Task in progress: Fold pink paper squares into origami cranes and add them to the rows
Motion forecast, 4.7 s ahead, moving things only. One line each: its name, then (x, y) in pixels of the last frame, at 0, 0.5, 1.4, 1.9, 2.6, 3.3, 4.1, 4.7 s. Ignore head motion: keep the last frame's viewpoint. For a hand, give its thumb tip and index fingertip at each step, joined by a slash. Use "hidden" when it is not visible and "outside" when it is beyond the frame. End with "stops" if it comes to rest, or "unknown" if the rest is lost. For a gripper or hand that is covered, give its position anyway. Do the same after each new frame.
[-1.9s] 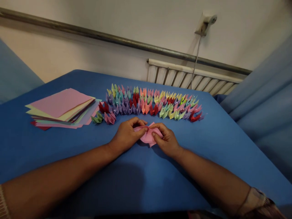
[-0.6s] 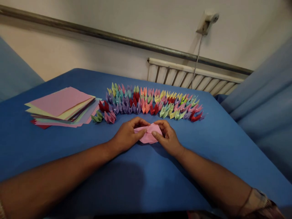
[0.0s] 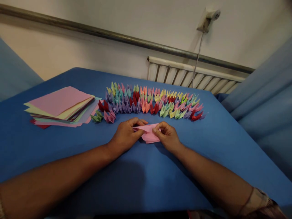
left hand: (143, 131)/(145, 129) (147, 129)/(147, 119) (148, 128)/(147, 125) (149, 130)/(147, 131) (150, 130)/(149, 129) (150, 131)/(145, 131) (150, 129)/(147, 126) (148, 131)/(148, 130)
right hand: (152, 129)/(156, 132) (155, 126)/(159, 130) (155, 128)/(155, 126) (150, 135)/(151, 129) (155, 129)/(155, 131) (156, 127)/(156, 130) (154, 131)/(157, 128) (152, 133)/(154, 135)

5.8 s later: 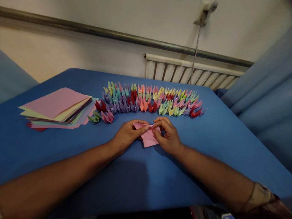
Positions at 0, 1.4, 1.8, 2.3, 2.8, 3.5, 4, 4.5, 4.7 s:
partly folded pink origami paper: (149, 134) (150, 134) (145, 134) (147, 128) (144, 147) (147, 143) stops
left hand: (151, 128)/(149, 125) (149, 127)/(148, 126) (148, 124)/(145, 127) (149, 128)/(147, 125) (149, 145)/(151, 137) (148, 145)/(149, 144) (152, 143)/(151, 140) (152, 143)/(150, 138) (151, 142)/(150, 138)
right hand: (156, 130)/(154, 128) (150, 132)/(155, 132) (146, 139)/(153, 135) (146, 137)/(151, 134) (149, 134)/(154, 132) (159, 135)/(159, 137) (168, 139)/(158, 139) (166, 153)/(157, 140) (167, 153)/(161, 136)

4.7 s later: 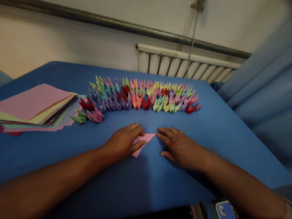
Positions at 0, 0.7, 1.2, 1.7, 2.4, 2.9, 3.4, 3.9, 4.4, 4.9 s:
left hand: (145, 142)/(143, 137) (147, 140)/(145, 138) (141, 139)/(143, 139) (142, 143)/(144, 141) (143, 142)/(144, 142) (147, 142)/(142, 141) (145, 140)/(142, 143) (146, 139)/(142, 142) (143, 140)/(142, 138) (144, 142)/(144, 142)
right hand: (162, 153)/(155, 135) (156, 153)/(149, 136) (157, 155)/(152, 137) (149, 155)/(150, 131) (154, 151)/(160, 132) (155, 155)/(151, 139) (154, 154)/(152, 137) (147, 158)/(150, 130) (147, 158)/(155, 134) (147, 156)/(150, 133)

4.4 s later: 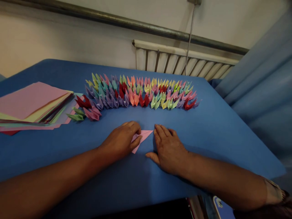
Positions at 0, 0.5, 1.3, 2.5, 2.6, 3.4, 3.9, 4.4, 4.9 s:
partly folded pink origami paper: (141, 137) (140, 139) (135, 140) (136, 137) (134, 135) (132, 126) (139, 128) (138, 131) (140, 129)
left hand: (141, 137)/(140, 135) (142, 138)/(143, 139) (131, 151)/(142, 145) (130, 145)/(135, 145) (130, 142)/(134, 141) (132, 128)/(132, 131) (126, 125)/(125, 119) (133, 146)/(140, 138) (137, 137)/(137, 139)
right hand: (145, 155)/(153, 131) (145, 152)/(148, 130) (144, 156)/(140, 136) (142, 143)/(137, 135) (140, 136)/(137, 135) (135, 126)/(139, 126) (142, 125)/(141, 122) (147, 135)/(142, 132) (147, 136)/(147, 137)

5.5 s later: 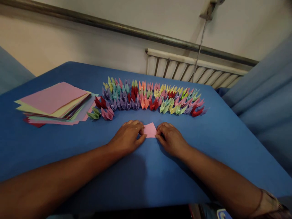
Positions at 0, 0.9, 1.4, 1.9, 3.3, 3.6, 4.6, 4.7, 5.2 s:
left hand: (146, 135)/(143, 136) (145, 136)/(149, 137) (147, 138)/(147, 140) (145, 135)/(148, 135) (146, 144)/(146, 145) (147, 144)/(146, 147) (148, 146)/(147, 143) (148, 145)/(147, 143) (149, 145)/(151, 140)
right hand: (157, 135)/(158, 137) (157, 156)/(155, 138) (160, 130)/(155, 124) (161, 132)/(155, 131) (153, 135)/(155, 136) stops

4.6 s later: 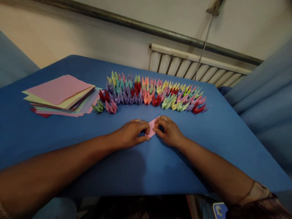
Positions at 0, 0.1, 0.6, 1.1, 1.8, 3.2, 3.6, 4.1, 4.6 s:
partly folded pink origami paper: (151, 128) (151, 128) (151, 128) (152, 127) (153, 133) (149, 138) stops
right hand: (154, 129)/(156, 131) (154, 129)/(156, 131) (155, 129)/(156, 129) (157, 127)/(153, 119) (158, 138)/(155, 128) (154, 138)/(151, 136) (152, 136)/(151, 135) (153, 137)/(151, 138) (152, 145)/(149, 138)

